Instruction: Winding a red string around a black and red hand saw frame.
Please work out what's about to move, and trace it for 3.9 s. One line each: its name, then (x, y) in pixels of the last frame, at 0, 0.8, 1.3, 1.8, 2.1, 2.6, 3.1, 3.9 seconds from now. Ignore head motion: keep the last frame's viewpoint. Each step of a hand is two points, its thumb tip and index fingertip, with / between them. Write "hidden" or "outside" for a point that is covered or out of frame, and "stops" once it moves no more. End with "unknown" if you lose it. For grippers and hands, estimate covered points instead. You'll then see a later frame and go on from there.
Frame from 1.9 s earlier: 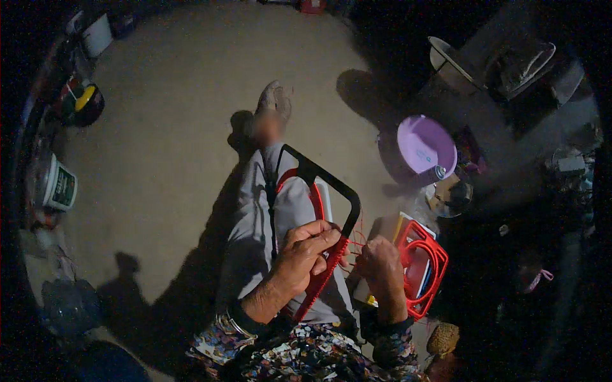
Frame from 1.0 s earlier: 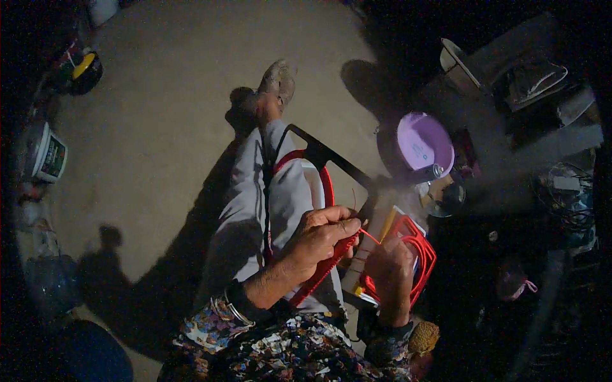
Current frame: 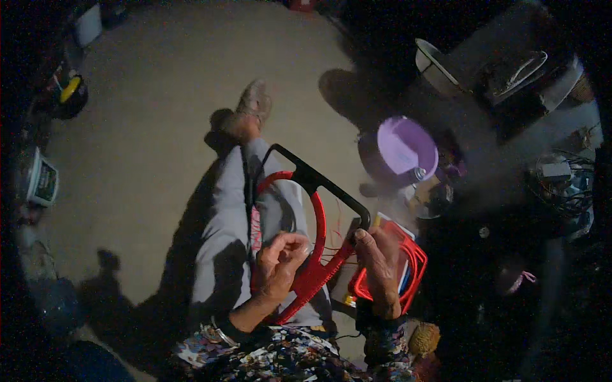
red string: (335, 253) (341, 265) (358, 261) (354, 264) (345, 265) (341, 261) (345, 259) (336, 266)
left hand: (307, 251)/(306, 242) (325, 273)/(332, 272) (330, 267)/(333, 272) (328, 250)/(329, 261) (323, 252)/(322, 262) (321, 249)/(321, 258) (322, 248)/(320, 261) (316, 248)/(317, 260)
right hand: (361, 232)/(357, 244) (360, 247)/(353, 257) (371, 260)/(357, 261) (340, 269)/(336, 274) (331, 273)/(329, 274) (353, 244)/(342, 254) (362, 254)/(347, 256) (323, 275)/(329, 276)

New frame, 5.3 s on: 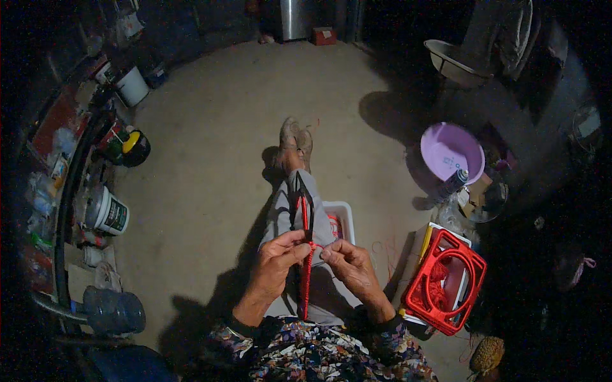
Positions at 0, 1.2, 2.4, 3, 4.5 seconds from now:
red string: (317, 247) (321, 235) (318, 246) (328, 247) (304, 196)
left hand: (306, 246)/(309, 235) (321, 244)/(328, 233) (305, 251)/(311, 245) (287, 231)/(295, 229) (258, 158)/(270, 163)
right hand: (326, 253)/(325, 256) (327, 235)/(326, 227) (328, 246)/(326, 250) (349, 199)/(349, 204) (346, 222)/(338, 202)

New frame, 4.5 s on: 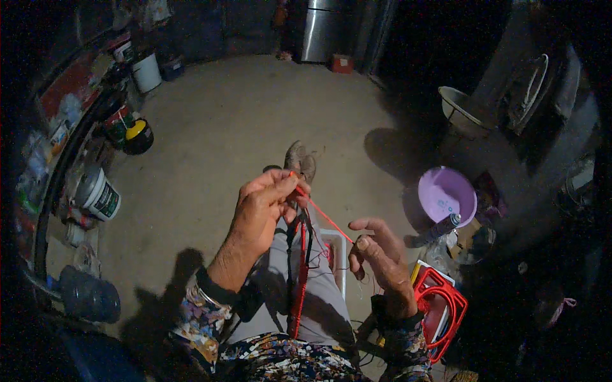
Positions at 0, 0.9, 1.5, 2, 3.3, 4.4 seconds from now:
red string: (325, 217) (344, 152) (338, 158) (381, 228) (292, 217) (306, 229)
left hand: (289, 174)/(297, 181) (267, 64)/(262, 70) (324, 99)/(323, 104) (384, 209)/(382, 212) (285, 223)/(291, 232) (300, 251)/(306, 250)
right hand: (361, 245)/(353, 227) (468, 270)/(463, 277) (465, 284)/(460, 286) (396, 240)/(378, 239) (314, 231)/(315, 228) (321, 243)/(316, 244)

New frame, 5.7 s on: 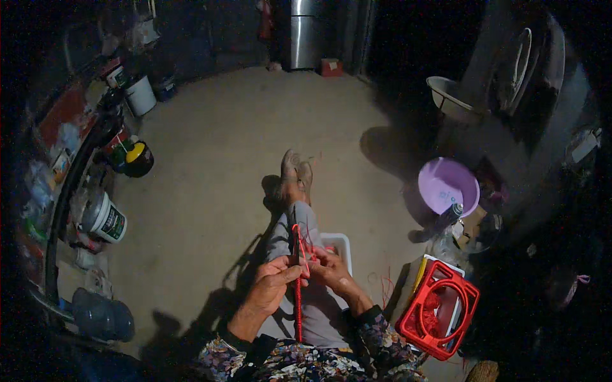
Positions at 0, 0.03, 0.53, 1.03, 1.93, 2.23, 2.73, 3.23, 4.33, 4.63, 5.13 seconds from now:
red string: (306, 252) (306, 251) (325, 273) (322, 313) (326, 275) (318, 278) (310, 284) (311, 285) (321, 265) (320, 266) (291, 251)
left hand: (298, 269)/(303, 265) (298, 269)/(303, 265) (301, 278)/(306, 267) (299, 274)/(307, 263) (297, 270)/(310, 265) (299, 277)/(308, 270) (297, 286)/(305, 271) (299, 282)/(296, 270) (289, 255)/(289, 257) (278, 249)/(282, 252) (279, 255)/(279, 255)
right hand: (306, 260)/(301, 249) (305, 261)/(300, 253) (343, 291)/(344, 305) (357, 360)/(358, 365) (339, 283)/(334, 273) (315, 286)/(313, 284) (291, 305)/(291, 311) (303, 308)/(310, 320) (358, 257)/(357, 262) (355, 255)/(354, 263) (298, 270)/(298, 268)

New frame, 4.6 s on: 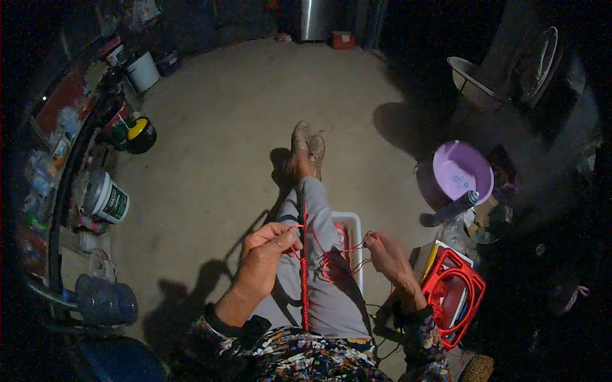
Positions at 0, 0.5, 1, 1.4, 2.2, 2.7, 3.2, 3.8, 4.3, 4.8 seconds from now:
red string: (335, 252) (303, 235) (310, 257) (307, 251) (353, 251) (375, 263) (328, 248) (334, 268) (332, 268) (338, 270)
left hand: (290, 234)/(294, 237) (290, 239)/(290, 238) (290, 247)/(289, 237) (287, 243)/(285, 235) (296, 237)/(294, 231) (289, 243)/(291, 234) (298, 261)/(302, 252) (304, 254)/(317, 251) (300, 252)/(313, 254) (307, 256)/(320, 259)
right hand: (371, 241)/(369, 249) (311, 256)/(310, 253) (315, 247)/(311, 242) (312, 250)/(308, 244) (417, 253)/(413, 243) (469, 299)/(471, 295) (325, 264)/(320, 251) (358, 275)/(358, 281) stops

